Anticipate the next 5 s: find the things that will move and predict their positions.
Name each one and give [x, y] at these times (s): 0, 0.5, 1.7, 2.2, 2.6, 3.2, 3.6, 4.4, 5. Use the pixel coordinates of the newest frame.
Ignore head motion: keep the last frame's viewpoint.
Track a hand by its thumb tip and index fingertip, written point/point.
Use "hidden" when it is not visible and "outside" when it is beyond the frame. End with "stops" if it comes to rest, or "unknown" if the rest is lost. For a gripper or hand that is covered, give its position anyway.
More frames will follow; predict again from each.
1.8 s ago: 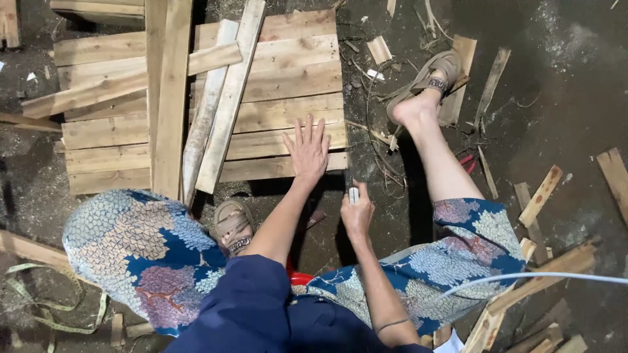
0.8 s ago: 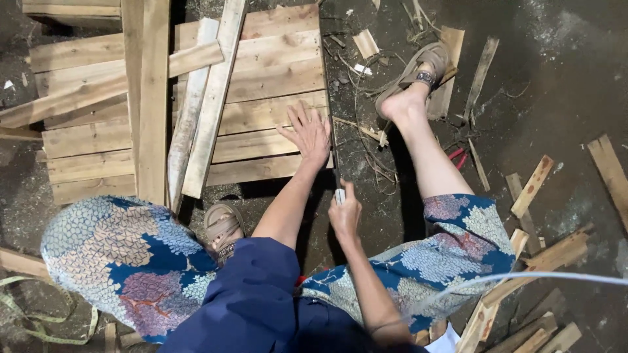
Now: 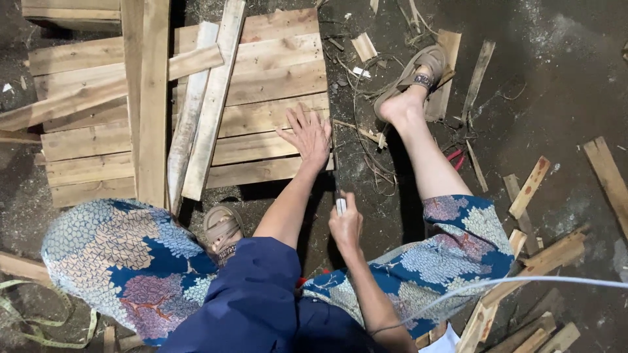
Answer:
hacksaw with white handle: [333, 131] [332, 120] [331, 132] [333, 116] [333, 115] [335, 123] [335, 116] [336, 124] [334, 121]
left hand: [327, 121]/[314, 116] [328, 122]/[314, 115] [328, 123]/[316, 120] [328, 123]/[318, 118] [329, 123]/[319, 119] [329, 124]/[319, 119] [329, 124]/[319, 119] [320, 147]/[315, 127] [321, 126]/[308, 109]
right hand: [336, 208]/[338, 194] [335, 195]/[338, 180] [337, 210]/[340, 195] [337, 190]/[341, 176] [337, 192]/[341, 178] [339, 199]/[343, 186] [337, 191]/[342, 180] [339, 199]/[344, 190] [337, 195]/[341, 183]

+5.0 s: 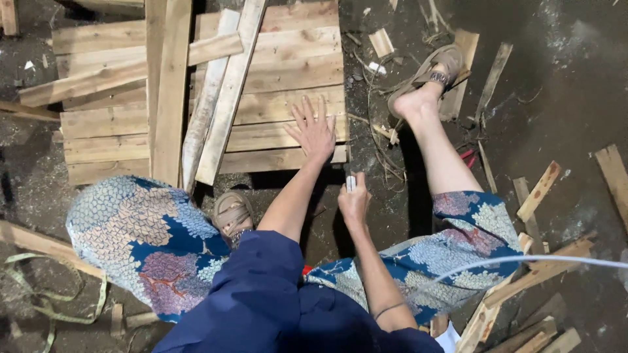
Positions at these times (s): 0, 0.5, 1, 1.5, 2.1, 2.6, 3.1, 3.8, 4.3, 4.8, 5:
hacksaw with white handle: [346, 112] [347, 119] [347, 107] [365, 114] [364, 112] [363, 112] [363, 112] [350, 116] stops
left hand: [333, 117]/[321, 99] [332, 117]/[321, 99] [332, 116]/[322, 97] [333, 115]/[322, 95] [345, 113]/[345, 102] [345, 108]/[348, 103] [336, 108]/[340, 94] [331, 122]/[324, 101] [343, 110]/[326, 92] stops
right hand: [345, 186]/[350, 175] [348, 198]/[352, 185] [346, 182]/[351, 172] [359, 193]/[365, 185] [357, 191]/[362, 186] [355, 192]/[360, 187] [355, 192]/[361, 188] [349, 192]/[353, 184] stops

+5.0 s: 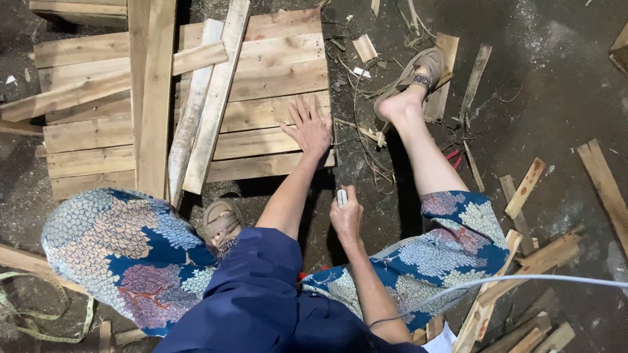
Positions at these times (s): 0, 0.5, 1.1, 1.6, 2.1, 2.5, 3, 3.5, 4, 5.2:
hacksaw with white handle: [333, 124] [331, 119] [333, 119] [334, 123] [335, 111] [334, 112] [334, 115] [334, 115] [338, 116] [340, 119]
left hand: [330, 115]/[312, 97] [329, 118]/[313, 99] [327, 117]/[315, 98] [322, 124]/[317, 105] [322, 124]/[318, 105] [322, 125]/[318, 105] [322, 128]/[318, 109] [322, 126]/[318, 106] [328, 135]/[326, 117] [326, 172]/[317, 120]

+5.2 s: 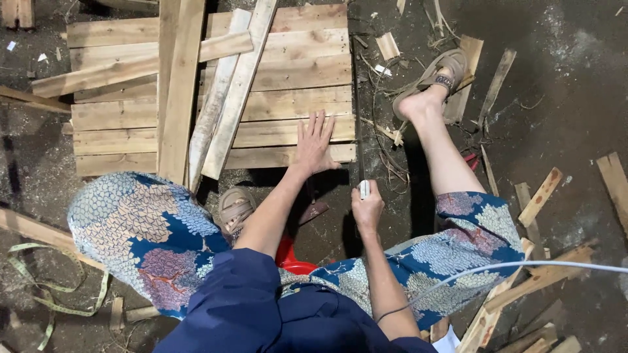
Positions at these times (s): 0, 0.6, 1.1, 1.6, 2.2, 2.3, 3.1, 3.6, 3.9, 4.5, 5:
hacksaw with white handle: [357, 116] [355, 121] [352, 127] [351, 121] [352, 114] [351, 115] [350, 119] [346, 108] [348, 109] stops
left hand: [339, 167]/[334, 116] [350, 115]/[338, 94] [348, 114]/[336, 94] [348, 116]/[335, 96] [348, 117]/[335, 96] [347, 117]/[334, 97] [345, 114]/[331, 95] stops
right hand: [355, 191]/[360, 188] [352, 196]/[358, 185] [348, 204]/[353, 192] [350, 198]/[353, 188] [348, 189]/[352, 183] [349, 188]/[352, 183] [347, 195]/[351, 185] [345, 185]/[348, 175] stops

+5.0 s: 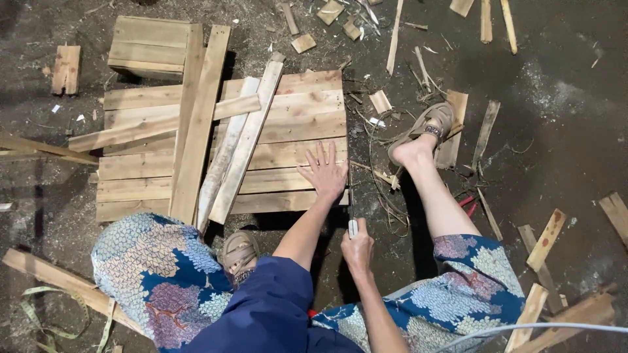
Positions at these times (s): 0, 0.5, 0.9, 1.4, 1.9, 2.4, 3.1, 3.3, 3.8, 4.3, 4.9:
hacksaw with white handle: [348, 161] [348, 165] [348, 167] [349, 154] [348, 156] [361, 154] [352, 160] [352, 165] [351, 157] [351, 159] [351, 153]

